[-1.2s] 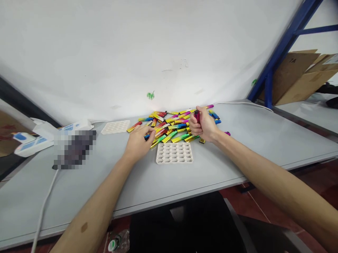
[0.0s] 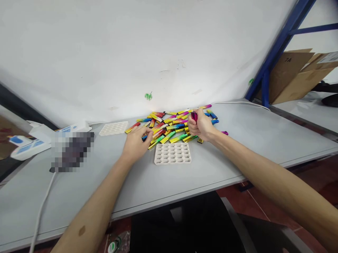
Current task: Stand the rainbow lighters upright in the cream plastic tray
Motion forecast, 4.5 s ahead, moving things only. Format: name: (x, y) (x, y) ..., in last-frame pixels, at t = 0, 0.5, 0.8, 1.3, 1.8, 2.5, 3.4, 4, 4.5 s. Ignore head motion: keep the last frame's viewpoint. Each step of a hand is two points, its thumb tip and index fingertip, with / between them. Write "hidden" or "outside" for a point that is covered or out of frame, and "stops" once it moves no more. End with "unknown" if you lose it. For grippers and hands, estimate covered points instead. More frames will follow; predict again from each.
magenta and gold lighter: (194, 118) (194, 119) (192, 120) (169, 132) (158, 140) (156, 143) stops
green and gold lighter: hidden hidden hidden hidden hidden (177, 138) (192, 115) (194, 117) (188, 119)
left hand: (151, 133)/(152, 135) (151, 133)/(153, 135) (157, 136)/(155, 136) (166, 167)/(164, 146) (169, 168)/(165, 144) (168, 162)/(158, 151) (146, 131)/(150, 136) (146, 130)/(148, 138) (146, 131)/(147, 139)
right hand: (191, 109)/(197, 121) (191, 109)/(196, 121) (190, 107)/(191, 122) (167, 130)/(167, 131) (156, 141)/(153, 135) (178, 135)/(178, 136) (183, 108)/(185, 116) (193, 101)/(194, 120) (186, 105)/(188, 120)

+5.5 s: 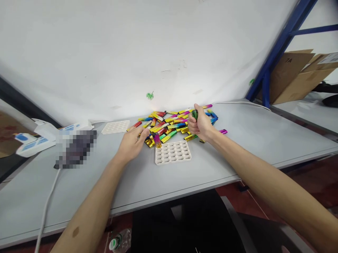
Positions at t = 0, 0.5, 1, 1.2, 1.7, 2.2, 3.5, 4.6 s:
green and gold lighter: (195, 117) (192, 118) (171, 134) (167, 139) stops
left hand: (147, 130)/(149, 137) (148, 130)/(148, 137) (150, 131)/(150, 138) (151, 132)/(150, 138) (150, 134)/(151, 137) stops
right hand: (192, 104)/(197, 119) (192, 104)/(191, 120) (167, 130)/(168, 129) (161, 137)/(165, 131) (160, 142)/(166, 141) (172, 126)/(172, 130) (196, 99)/(187, 112) (189, 109)/(193, 122)

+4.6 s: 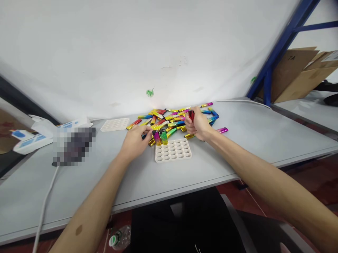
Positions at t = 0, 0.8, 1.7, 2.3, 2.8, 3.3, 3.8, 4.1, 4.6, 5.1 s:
red and gold lighter: (192, 117) (188, 118) (170, 136) stops
green and gold lighter: hidden hidden hidden hidden hidden hidden (162, 123) (171, 116) (191, 113) (189, 115)
left hand: (150, 133)/(153, 133) (150, 133)/(153, 133) (150, 135)/(153, 133) (155, 142)/(152, 144) (155, 141)/(152, 143) (155, 140)/(152, 144) (150, 132)/(155, 128) (149, 132)/(155, 125) (149, 135)/(154, 132) (150, 135)/(154, 133)
right hand: (189, 106)/(193, 120) (188, 106)/(187, 120) (168, 138)/(173, 133) (177, 120)/(181, 127) (176, 122)/(180, 129) (172, 129)/(168, 131) (167, 126)/(164, 121) (173, 113)/(175, 114) (194, 96)/(188, 111) (188, 102)/(189, 118)

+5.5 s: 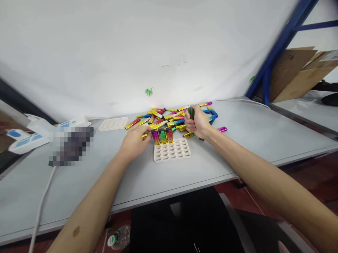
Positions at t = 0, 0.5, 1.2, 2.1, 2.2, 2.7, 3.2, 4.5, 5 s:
green and gold lighter: (191, 115) (192, 114) (178, 123) (177, 133) stops
green and gold lighter: hidden hidden hidden hidden hidden hidden (191, 132) (192, 114) (195, 115)
right hand: (189, 103)/(191, 116) (188, 106)/(192, 116) (173, 121)/(177, 123) (174, 139)/(182, 127) (174, 139)/(182, 127) (174, 142)/(181, 132) (188, 139)/(185, 136) (189, 102)/(188, 111) (193, 102)/(197, 117)

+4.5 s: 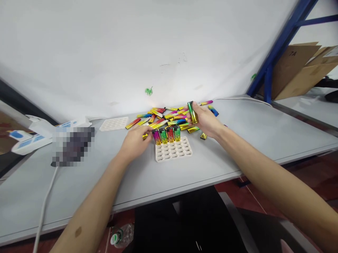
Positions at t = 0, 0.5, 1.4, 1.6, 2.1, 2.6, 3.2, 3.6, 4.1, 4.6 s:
green and gold lighter: (192, 112) (195, 114) (197, 114) (191, 114) (184, 129) (185, 131) stops
green and gold lighter: hidden hidden hidden hidden hidden hidden (196, 129) (190, 119) (191, 111) (194, 114)
right hand: (190, 100)/(189, 110) (193, 101)/(197, 116) (194, 100)/(196, 115) (190, 104)/(187, 112) (182, 133)/(182, 128) (182, 139)/(186, 133) (195, 134)/(190, 131) (187, 126)/(189, 118) (190, 112)/(192, 113) (190, 106)/(190, 113)

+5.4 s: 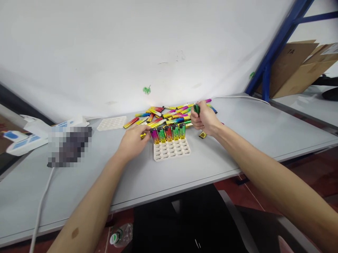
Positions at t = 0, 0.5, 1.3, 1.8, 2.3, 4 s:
green and gold lighter: (196, 111) (197, 112) (190, 111) (154, 135) (155, 140) (156, 140)
right hand: (194, 99)/(199, 113) (194, 100)/(199, 113) (188, 101)/(188, 108) (155, 127)/(155, 122) (152, 138)/(150, 134) (188, 106)/(191, 108)

